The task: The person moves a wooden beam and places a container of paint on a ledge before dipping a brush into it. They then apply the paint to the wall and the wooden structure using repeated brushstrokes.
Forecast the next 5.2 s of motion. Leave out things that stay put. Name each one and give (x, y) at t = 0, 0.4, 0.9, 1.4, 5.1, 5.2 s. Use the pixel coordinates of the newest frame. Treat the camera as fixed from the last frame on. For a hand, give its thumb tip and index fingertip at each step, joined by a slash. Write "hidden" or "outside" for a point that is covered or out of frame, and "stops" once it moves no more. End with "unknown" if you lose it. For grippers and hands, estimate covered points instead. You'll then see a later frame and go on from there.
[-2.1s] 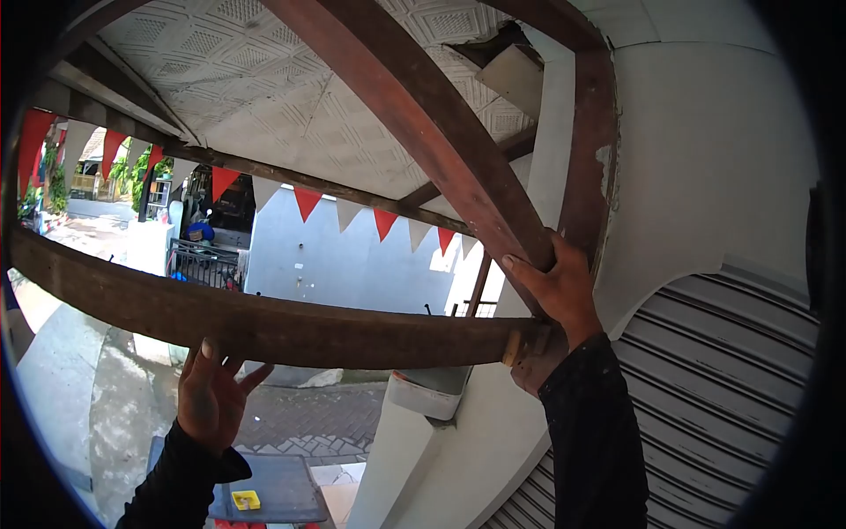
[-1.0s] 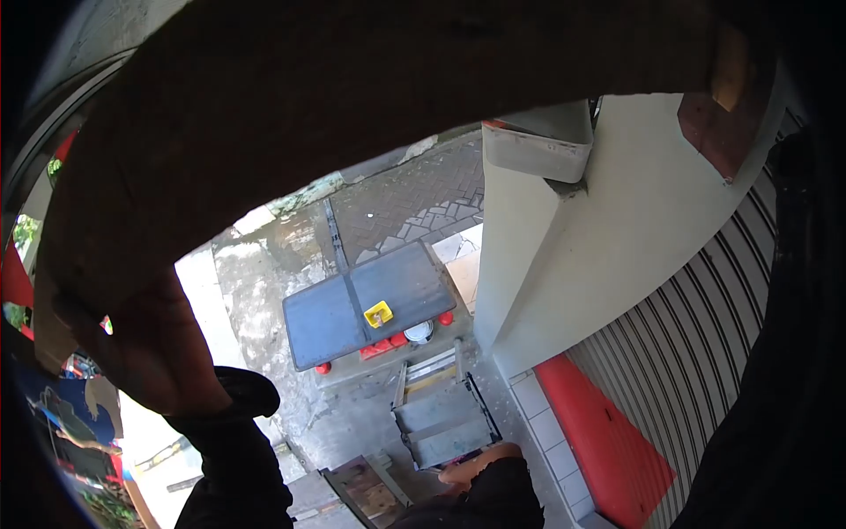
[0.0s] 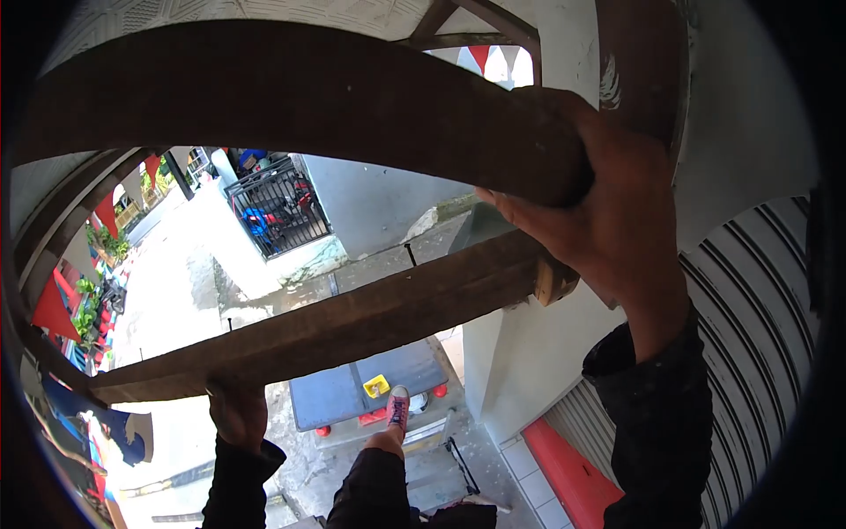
left hand: (206, 384)/(218, 359) (213, 379)/(238, 351) (269, 330)/(325, 336) unknown
right hand: (504, 187)/(527, 107) (520, 204)/(537, 100) (516, 210)/(523, 102) unknown

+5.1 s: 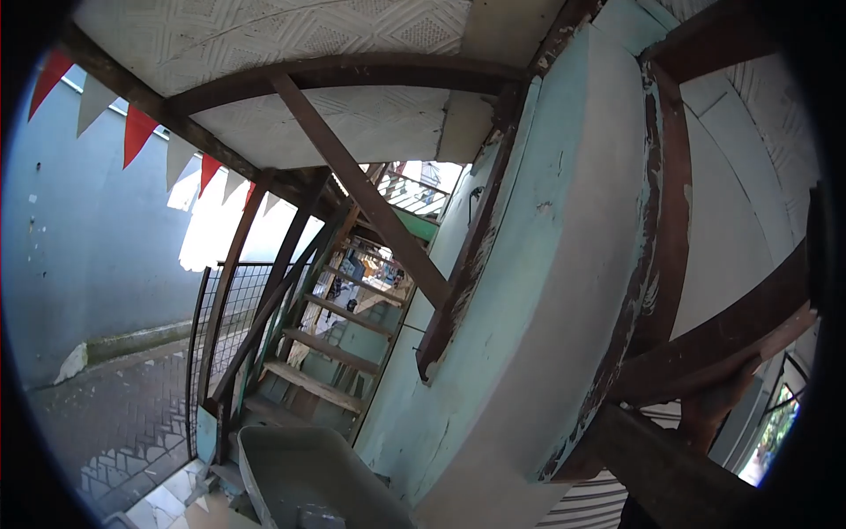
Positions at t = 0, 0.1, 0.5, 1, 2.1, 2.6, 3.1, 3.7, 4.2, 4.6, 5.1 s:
gray rectangular plastic paint container: (315, 484) (315, 484) (315, 484) (346, 506) (323, 495) (321, 490) (322, 502) (323, 500) (319, 488) stops
paintbrush with orange-tipped handle: (321, 518) (321, 518) (321, 518) (321, 518) (321, 518) (321, 518) (321, 518) (321, 518) (321, 518) (321, 518) (273, 503)

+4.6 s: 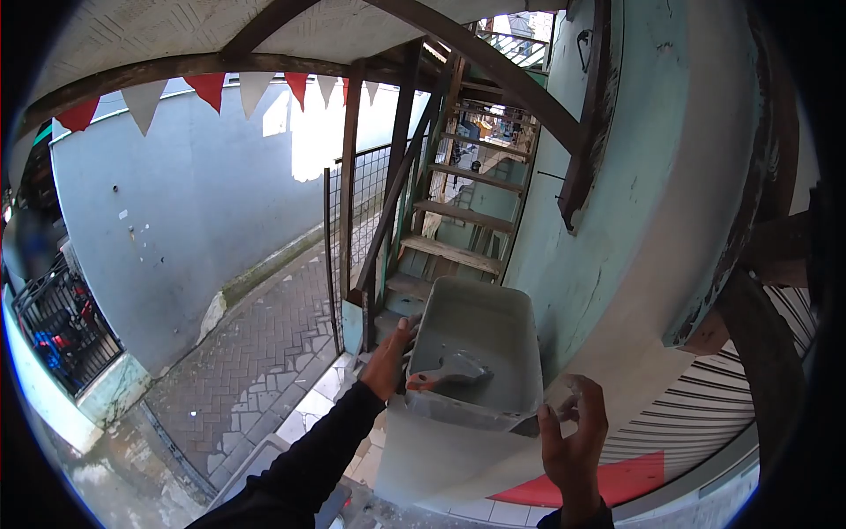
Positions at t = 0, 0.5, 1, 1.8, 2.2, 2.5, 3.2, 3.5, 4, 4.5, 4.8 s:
paintbrush with orange-tipped handle: (447, 374) (433, 378) (494, 323) (534, 290) (515, 331) (548, 311) (522, 329) (527, 319) (484, 350) (482, 345) (486, 328)
left hand: (403, 322)/(422, 322) (386, 375)/(398, 331) (390, 372)/(403, 346) (393, 370)/(403, 353) stops
right hand: (541, 413)/(564, 380) (445, 388)/(439, 373) (498, 334)/(493, 320) (532, 291)/(543, 279) (513, 331)/(518, 329) (545, 308)/(552, 298) (519, 339)/(524, 329) (530, 331)/(530, 312) (488, 358)/(492, 346) (479, 357)/(493, 334) (485, 330)/(495, 311)

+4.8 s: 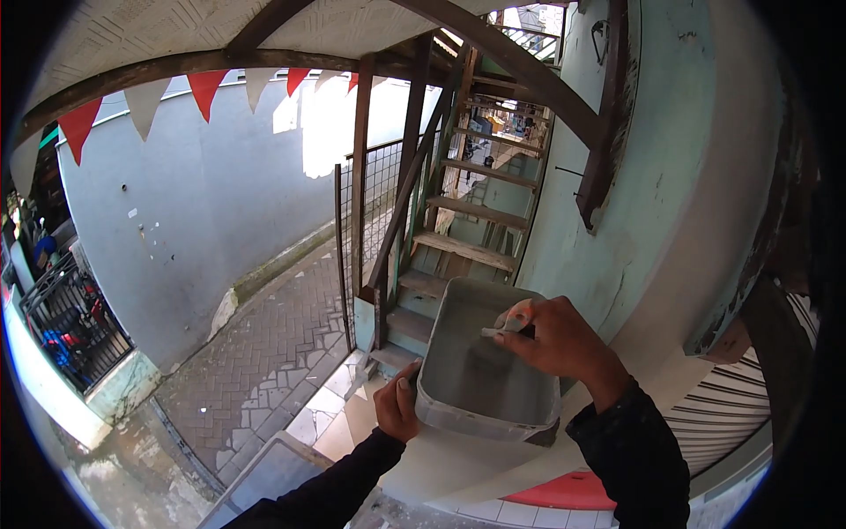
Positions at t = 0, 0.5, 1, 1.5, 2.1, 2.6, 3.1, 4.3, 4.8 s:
paintbrush with orange-tipped handle: (502, 335) (596, 254) (594, 304) (588, 326) (532, 381) (556, 371) (566, 358) (568, 358) (576, 368)
right hand: (502, 338)/(513, 317) (589, 258)/(598, 248) (580, 304)/(594, 301) (572, 340)/(593, 338) (553, 404)/(535, 384) (578, 406)/(559, 382) (575, 351)/(588, 358) (585, 371)/(589, 358) (586, 368)/(598, 363)

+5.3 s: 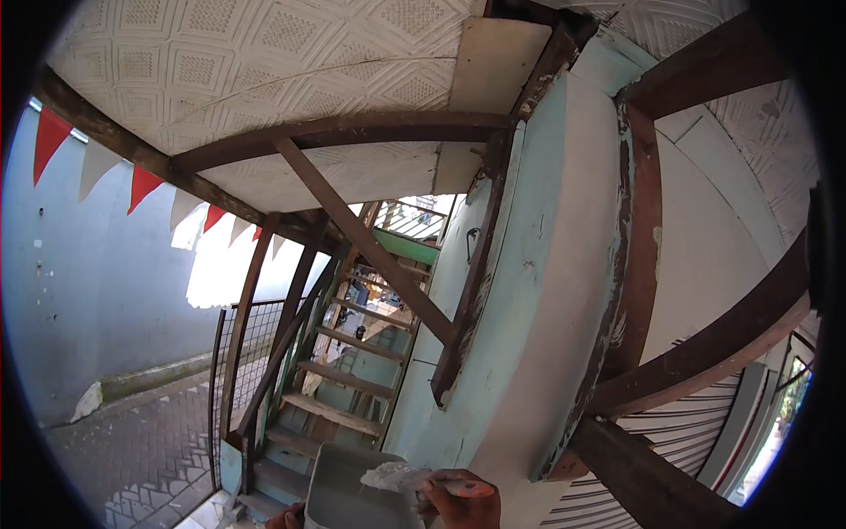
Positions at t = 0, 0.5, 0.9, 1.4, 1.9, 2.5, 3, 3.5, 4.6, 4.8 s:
paintbrush with orange-tipped handle: (423, 481) (412, 502) (424, 494) (425, 494) (427, 489) (429, 490) (439, 477) (446, 481) (417, 499) (420, 496)
right hand: (432, 483)/(429, 487) (416, 500)/(412, 506) (428, 501)/(423, 507) (432, 495)/(434, 489) (434, 491)/(432, 487) (440, 509)/(432, 494) (448, 499)/(446, 488) (454, 484)/(464, 487) (426, 516)/(431, 507) (430, 512)/(432, 500)

